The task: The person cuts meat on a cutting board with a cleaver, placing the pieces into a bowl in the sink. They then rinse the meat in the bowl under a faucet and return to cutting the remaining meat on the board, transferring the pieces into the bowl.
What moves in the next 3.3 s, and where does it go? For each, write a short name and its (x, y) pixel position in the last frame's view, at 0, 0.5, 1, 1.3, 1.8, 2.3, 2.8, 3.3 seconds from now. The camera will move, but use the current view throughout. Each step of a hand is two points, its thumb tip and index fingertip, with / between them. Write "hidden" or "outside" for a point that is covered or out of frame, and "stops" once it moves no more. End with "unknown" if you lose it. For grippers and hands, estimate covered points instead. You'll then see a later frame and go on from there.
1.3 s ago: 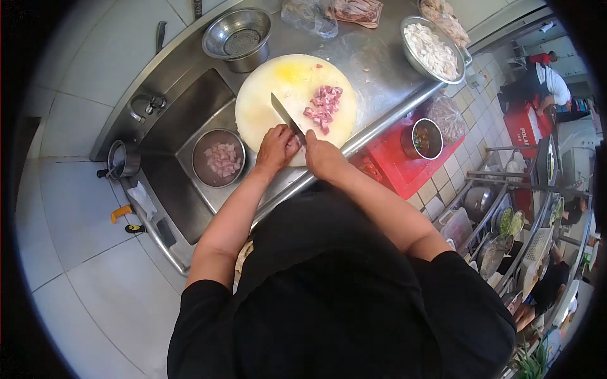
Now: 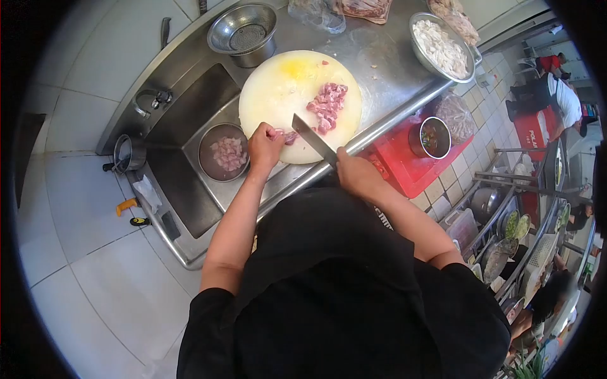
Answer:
steel cleaver: (314, 139) (336, 129) (307, 136) (287, 114) (327, 127) (304, 123) (336, 113) (351, 106)
left hand: (282, 136)/(273, 136) (279, 132)/(276, 130) (293, 140)/(288, 133) (295, 140)/(292, 136) (294, 131)/(290, 127) (285, 148)/(280, 141) (286, 142)/(281, 146) (344, 126)/(319, 86)
right hand: (344, 165)/(346, 160) (354, 155)/(360, 150) (335, 162)/(337, 158) (313, 145)/(314, 138) (350, 154)/(354, 149) (336, 159)/(342, 153) (356, 144)/(361, 141) (362, 126)/(362, 124)

